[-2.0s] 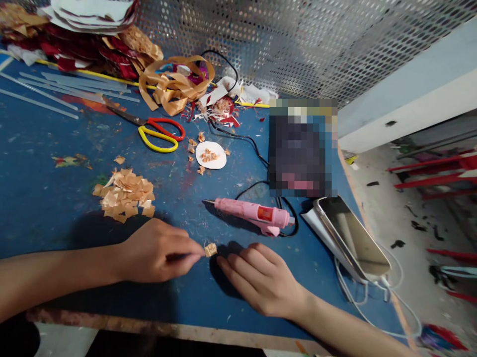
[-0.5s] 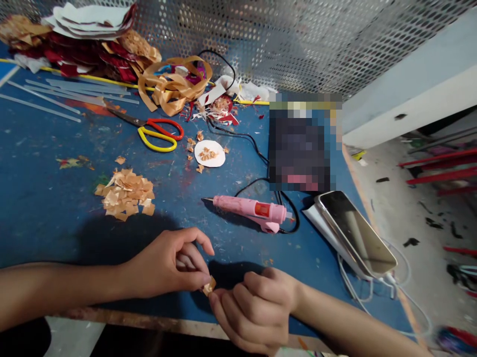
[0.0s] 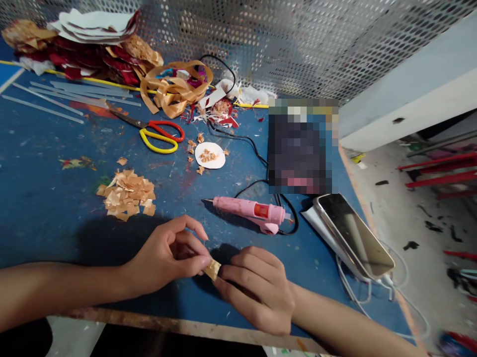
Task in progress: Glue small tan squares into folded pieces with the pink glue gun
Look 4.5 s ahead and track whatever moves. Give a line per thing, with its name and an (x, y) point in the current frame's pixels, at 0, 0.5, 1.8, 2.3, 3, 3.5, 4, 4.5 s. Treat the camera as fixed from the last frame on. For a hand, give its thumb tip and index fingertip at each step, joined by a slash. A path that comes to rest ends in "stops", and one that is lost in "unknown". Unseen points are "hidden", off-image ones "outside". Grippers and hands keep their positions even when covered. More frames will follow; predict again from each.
small tan square: (212, 269) (213, 261) (214, 259) (213, 260) (211, 266) (215, 266) (220, 265) (223, 262)
left hand: (211, 262)/(202, 242) (211, 257)/(203, 243) (207, 263)/(208, 243) (207, 262)/(206, 242) (202, 262)/(209, 263) (212, 268)/(217, 271) (212, 264)/(200, 253) (214, 260)/(212, 245)
right hand: (220, 280)/(224, 291) (229, 276)/(214, 276) (226, 267)/(230, 276) (224, 268)/(227, 277) (219, 270)/(224, 284) (228, 276)/(231, 285) (232, 267)/(228, 265) (237, 265)/(232, 269)

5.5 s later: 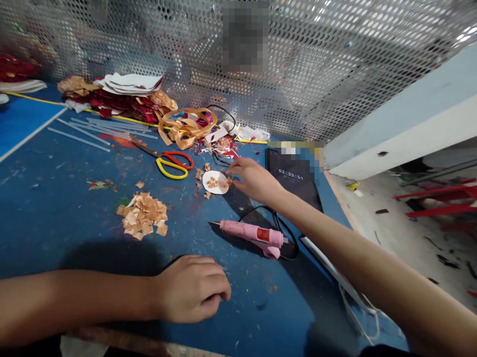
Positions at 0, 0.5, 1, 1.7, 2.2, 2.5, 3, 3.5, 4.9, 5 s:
small tan square: hidden hidden hidden (181, 197) (203, 247) (217, 280) stops
pink glue gun: (252, 234) (252, 234) (252, 234) (252, 234) (252, 234) (252, 234) (252, 234) (309, 280) (324, 261) (325, 259)
left hand: (219, 292)/(225, 301) (220, 297)/(226, 303) (219, 303)/(225, 302) (219, 301)/(221, 303) outside outside (203, 302)/(210, 295) (199, 290)/(216, 282) stops
right hand: (235, 178)/(225, 177) (216, 171)/(211, 169) (154, 204)/(148, 206) (186, 199)/(183, 204) (235, 289)/(225, 299) (233, 285)/(224, 280) (271, 254)/(283, 243) (285, 273)/(292, 267) unknown

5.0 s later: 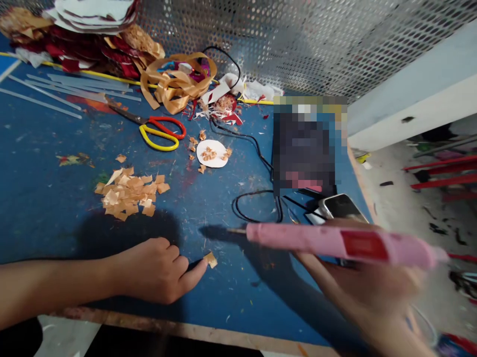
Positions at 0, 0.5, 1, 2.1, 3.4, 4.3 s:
pink glue gun: (339, 243) (260, 210) stops
left hand: (186, 271)/(206, 263) (187, 269)/(208, 261) (186, 272)/(205, 263) (197, 268)/(208, 271) (203, 266)/(207, 267) (205, 268)/(209, 271)
right hand: (289, 236)/(295, 236) (261, 225)/(260, 211) (246, 267)/(237, 263) (211, 254)/(218, 262) (214, 260)/(219, 267) (213, 268)/(214, 277)

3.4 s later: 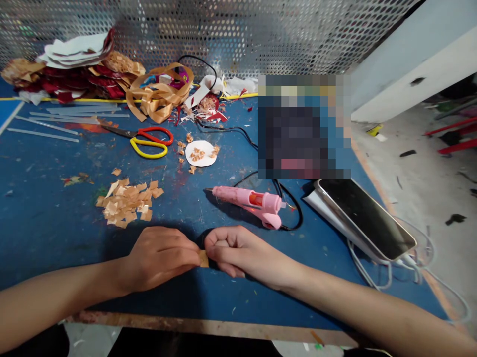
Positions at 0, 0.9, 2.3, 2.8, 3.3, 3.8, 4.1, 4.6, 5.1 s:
small tan square: (203, 259) (201, 259) (201, 262) (202, 264) (203, 266) (202, 255) (202, 255) (201, 251) (211, 146)
left hand: (196, 261)/(201, 262) (197, 262)/(201, 265) (195, 262)/(184, 251) (201, 269)/(194, 285) (201, 269)/(192, 282) (195, 252)/(177, 249) (196, 253)/(183, 251) (195, 255)/(198, 245) (194, 263)/(202, 256)
right hand: (208, 254)/(214, 261) (206, 262)/(207, 270) (211, 262)/(224, 271) (209, 266)/(215, 284) (210, 283)/(221, 270) (210, 256)/(206, 258) (210, 253)/(206, 258) (212, 253)/(208, 258) (211, 139)/(212, 143)

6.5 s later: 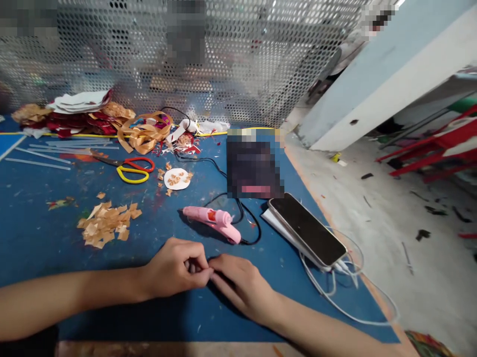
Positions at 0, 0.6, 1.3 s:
left hand: (207, 267)/(200, 275) (202, 267)/(195, 276) (194, 262)/(187, 268)
right hand: (212, 274)/(205, 275) (208, 269)/(203, 282) (198, 257)/(199, 281)

